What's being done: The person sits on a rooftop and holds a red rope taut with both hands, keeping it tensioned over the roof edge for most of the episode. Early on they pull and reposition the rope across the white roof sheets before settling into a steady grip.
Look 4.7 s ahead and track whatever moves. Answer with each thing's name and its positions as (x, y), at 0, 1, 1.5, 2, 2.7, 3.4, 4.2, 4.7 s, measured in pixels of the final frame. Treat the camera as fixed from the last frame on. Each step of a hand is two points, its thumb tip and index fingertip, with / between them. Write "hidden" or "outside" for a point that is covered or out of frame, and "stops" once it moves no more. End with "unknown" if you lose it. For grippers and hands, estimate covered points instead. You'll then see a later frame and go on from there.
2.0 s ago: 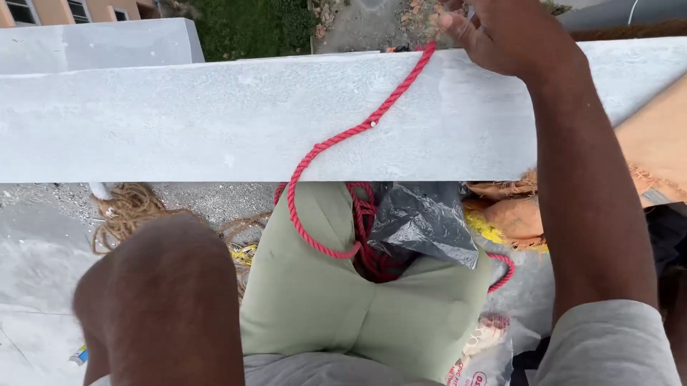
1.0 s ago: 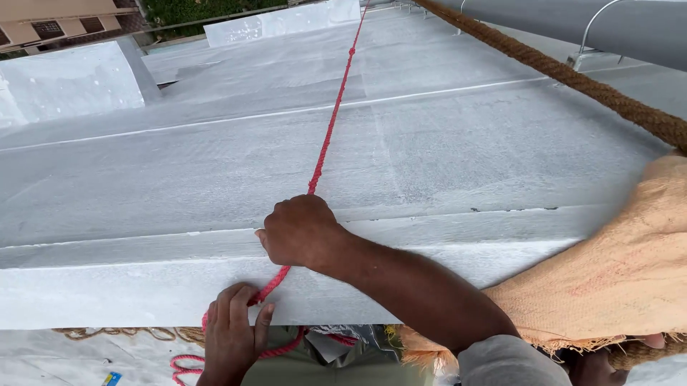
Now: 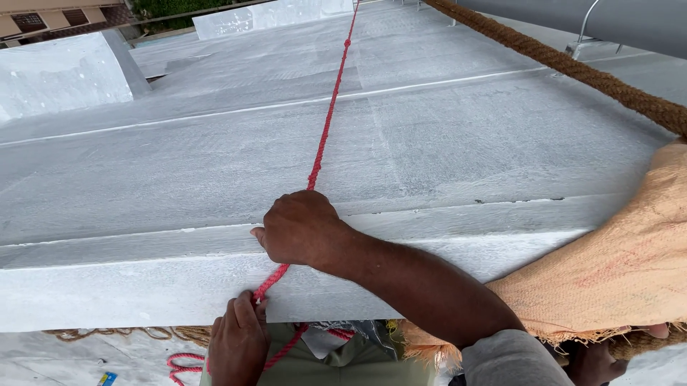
red rope: (276, 274) (282, 284) (282, 278) (281, 287) (277, 285) (285, 282) (296, 284) (314, 225)
left hand: (266, 301)/(249, 293) (261, 314)/(269, 312) (265, 315)/(281, 308) (264, 321)/(256, 311) (263, 317)/(249, 339) (262, 316)/(267, 311) (271, 339)/(290, 365) (281, 288)/(321, 270)
right hand: (257, 234)/(296, 243) (263, 245)/(302, 253) (267, 245)/(303, 251) (262, 244)/(303, 249) (256, 252)/(305, 250) (264, 251)/(312, 255) (270, 231)/(306, 234) (282, 185)/(325, 201)

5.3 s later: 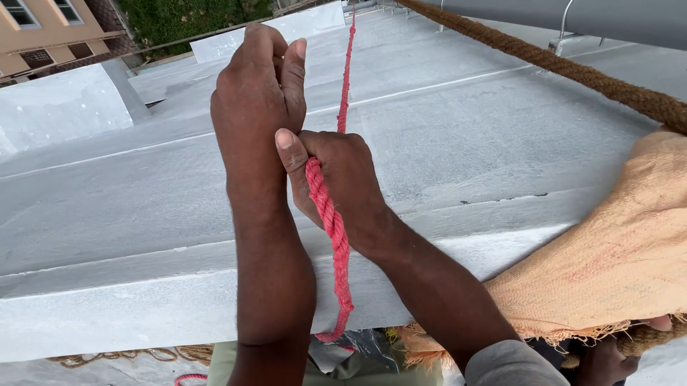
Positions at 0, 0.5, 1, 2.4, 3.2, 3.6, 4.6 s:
left hand: (297, 38)/(279, 57) (322, 83)/(281, 62) (321, 86)/(281, 66) (327, 75)/(295, 51) stops

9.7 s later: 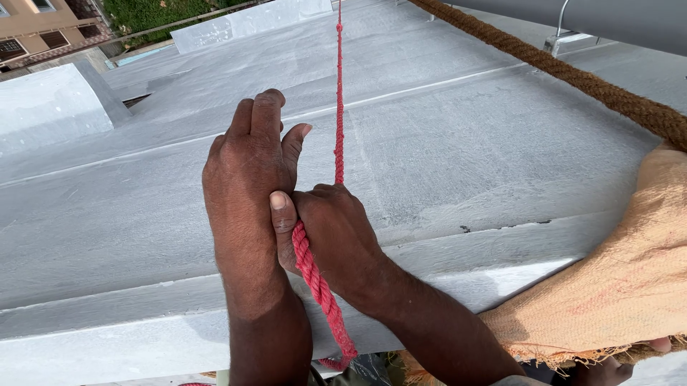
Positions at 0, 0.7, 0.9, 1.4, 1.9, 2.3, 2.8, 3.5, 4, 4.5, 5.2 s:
red rope: (304, 258) (300, 255) (301, 253) (301, 258) (302, 261) (303, 260) (301, 260) (302, 261) (303, 259) (304, 259) (298, 297)
left hand: (305, 130)/(274, 108) (306, 129)/(273, 108) (304, 128)/(272, 108) (304, 130)/(271, 110) (305, 132)/(268, 98) (304, 132)/(269, 99) (305, 133)/(269, 101) (306, 135)/(269, 105) (304, 132)/(271, 104) (309, 122)/(272, 96) (280, 112)/(249, 99)
right hand: (271, 205)/(294, 234) (269, 203)/(293, 233) (272, 201)/(295, 232) (270, 206)/(294, 234) (271, 205)/(294, 237) (271, 207)/(293, 237) (269, 210)/(294, 235) (272, 212)/(296, 233) (272, 205)/(293, 235) (269, 208)/(296, 241) (245, 271)/(300, 269)

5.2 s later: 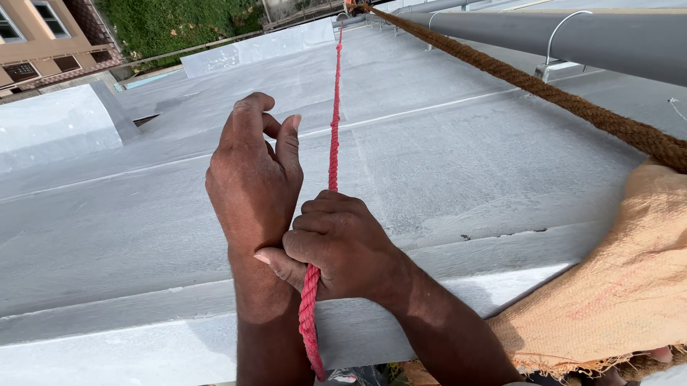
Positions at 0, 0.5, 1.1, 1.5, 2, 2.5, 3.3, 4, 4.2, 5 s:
left hand: (296, 117)/(268, 105) (305, 123)/(277, 108) (334, 144)/(304, 115) (341, 156)/(309, 118) (346, 156)/(312, 117) stops
right hand: (260, 263)/(311, 264) (257, 285)/(304, 265) (256, 278)/(301, 261) stops

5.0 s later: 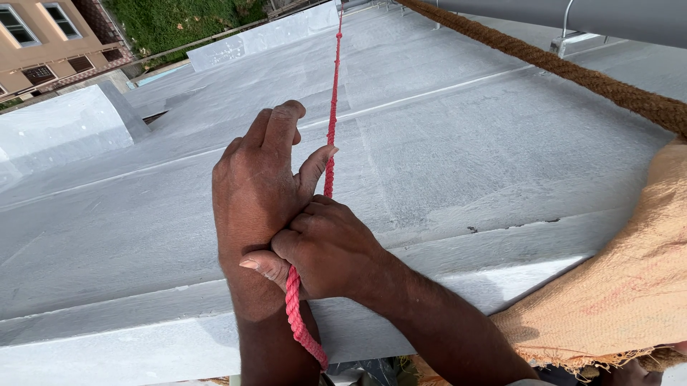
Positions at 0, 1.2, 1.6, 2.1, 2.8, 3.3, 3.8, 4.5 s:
red rope: (292, 291) (293, 303) (291, 313) (288, 319) (297, 328) (292, 329) (294, 323) (298, 318)
left hand: (337, 156)/(298, 115) (344, 154)/(304, 114) (358, 176)/(324, 125) (368, 193)/(345, 138) (386, 174)/(360, 119) (377, 176)/(348, 123) (368, 153)/(333, 106) (368, 143)/(317, 123)
right hand: (249, 276)/(295, 266) (252, 284)/(299, 263) (250, 300)/(293, 272) (244, 304)/(286, 275) (240, 314)/(280, 279) (239, 314)/(274, 284) (244, 313)/(274, 279) (250, 313)/(277, 278)

